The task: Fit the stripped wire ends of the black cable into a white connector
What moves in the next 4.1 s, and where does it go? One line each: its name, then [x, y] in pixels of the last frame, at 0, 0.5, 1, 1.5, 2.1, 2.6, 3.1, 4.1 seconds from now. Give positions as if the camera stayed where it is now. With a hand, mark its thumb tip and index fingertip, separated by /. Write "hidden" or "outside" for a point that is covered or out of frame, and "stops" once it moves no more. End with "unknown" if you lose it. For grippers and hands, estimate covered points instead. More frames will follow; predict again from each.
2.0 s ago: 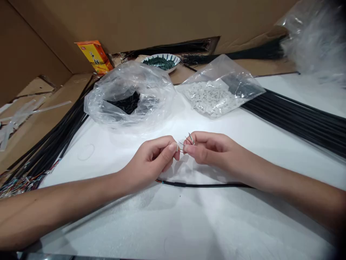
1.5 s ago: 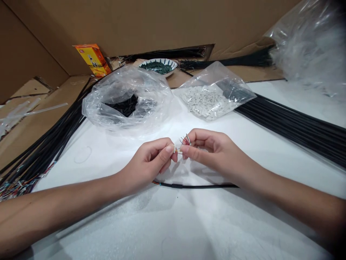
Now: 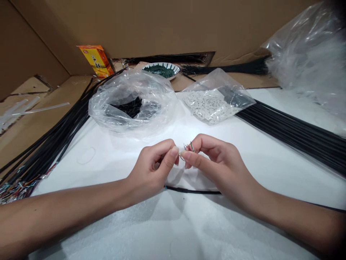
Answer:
right hand: [183, 158]/[190, 163] [183, 157]/[191, 162] [190, 160]/[194, 161] [192, 161]/[193, 162] [196, 158]/[197, 161] [196, 158]/[195, 161] [195, 158]/[195, 162] [192, 162]/[194, 165]

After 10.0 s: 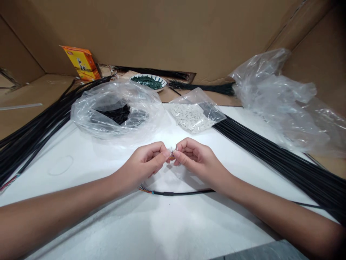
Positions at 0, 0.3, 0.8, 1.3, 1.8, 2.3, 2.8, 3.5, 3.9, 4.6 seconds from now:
right hand: [172, 156]/[175, 154] [174, 156]/[176, 157] [173, 154]/[174, 154] [173, 153]/[175, 156] [175, 157]/[176, 159] [173, 158]/[175, 159] [174, 160]/[175, 163] [176, 163]/[177, 164] stops

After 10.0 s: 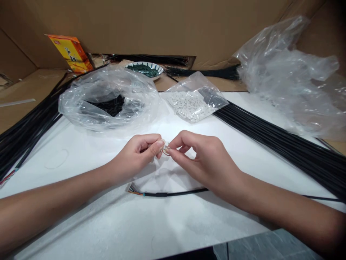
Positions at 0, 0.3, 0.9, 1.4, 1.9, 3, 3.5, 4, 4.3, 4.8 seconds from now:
small white connector: [164, 143] [164, 144] [163, 144] [163, 144] [163, 145] [162, 144] [162, 144] [161, 144] [162, 146] [163, 151]
right hand: [171, 151]/[171, 153] [167, 151]/[166, 154] [165, 150]/[167, 155] [169, 149]/[167, 154] [172, 150]/[170, 151] [176, 161]/[168, 151] [176, 162]/[168, 148] [174, 162]/[168, 150] [172, 157]/[168, 156] [169, 156]/[168, 162]

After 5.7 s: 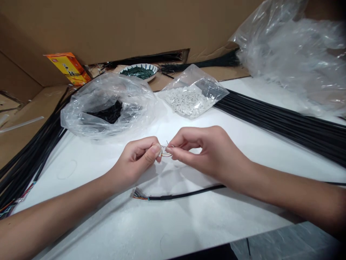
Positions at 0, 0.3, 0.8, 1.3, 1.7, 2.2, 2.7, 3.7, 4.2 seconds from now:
right hand: [170, 153]/[170, 154] [177, 158]/[172, 160] [173, 157]/[169, 160] [173, 161]/[164, 151] [171, 163]/[163, 152] [172, 156]/[168, 155] [166, 153]/[171, 155] [167, 155]/[169, 153] [169, 159]/[169, 157]

